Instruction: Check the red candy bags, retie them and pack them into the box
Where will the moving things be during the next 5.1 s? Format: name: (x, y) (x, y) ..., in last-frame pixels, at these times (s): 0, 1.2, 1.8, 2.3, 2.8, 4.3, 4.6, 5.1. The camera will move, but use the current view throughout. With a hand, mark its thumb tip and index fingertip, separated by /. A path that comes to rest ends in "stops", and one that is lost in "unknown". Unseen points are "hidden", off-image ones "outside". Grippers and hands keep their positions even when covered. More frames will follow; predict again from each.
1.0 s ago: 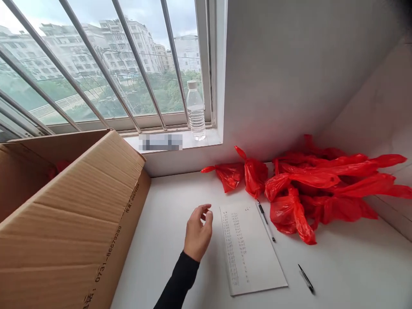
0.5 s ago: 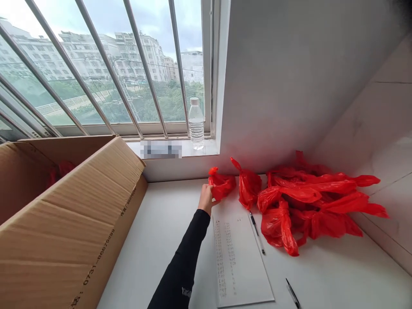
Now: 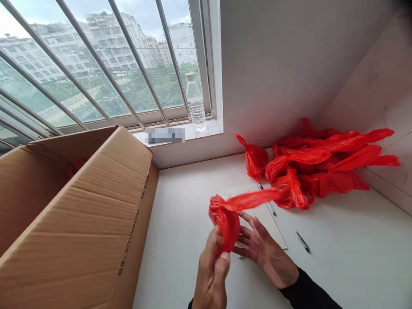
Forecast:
red plastic candy bag: (227, 225) (210, 256) (217, 261) (212, 247) (213, 250) (221, 249) (223, 264) (218, 264)
left hand: (226, 249)/(224, 244) (200, 244)/(204, 231) (203, 240)/(211, 236) (204, 240)/(204, 227) (205, 243)/(203, 231) (209, 240)/(212, 240) (215, 246)/(216, 245) (199, 245)/(209, 238)
right hand: (255, 218)/(235, 220) (224, 230)/(219, 235) (221, 237)/(219, 236) (221, 251)/(215, 239) (223, 251)/(216, 240) (235, 252)/(226, 247) (222, 265)/(222, 249) (233, 261)/(234, 268)

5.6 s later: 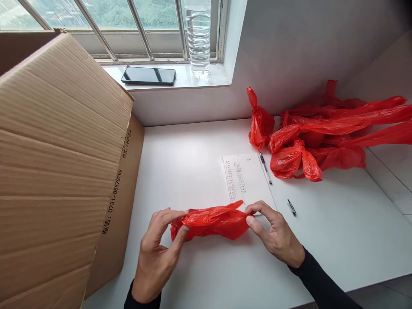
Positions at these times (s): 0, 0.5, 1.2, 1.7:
red plastic candy bag: (212, 223) (207, 230) (206, 230) (205, 236)
left hand: (189, 224)/(189, 213) (193, 228)/(190, 218) (167, 224)/(167, 220) (172, 249)/(150, 267)
right hand: (247, 219)/(244, 217) (226, 226)/(223, 206) (248, 220)/(248, 226) (260, 251)/(253, 245)

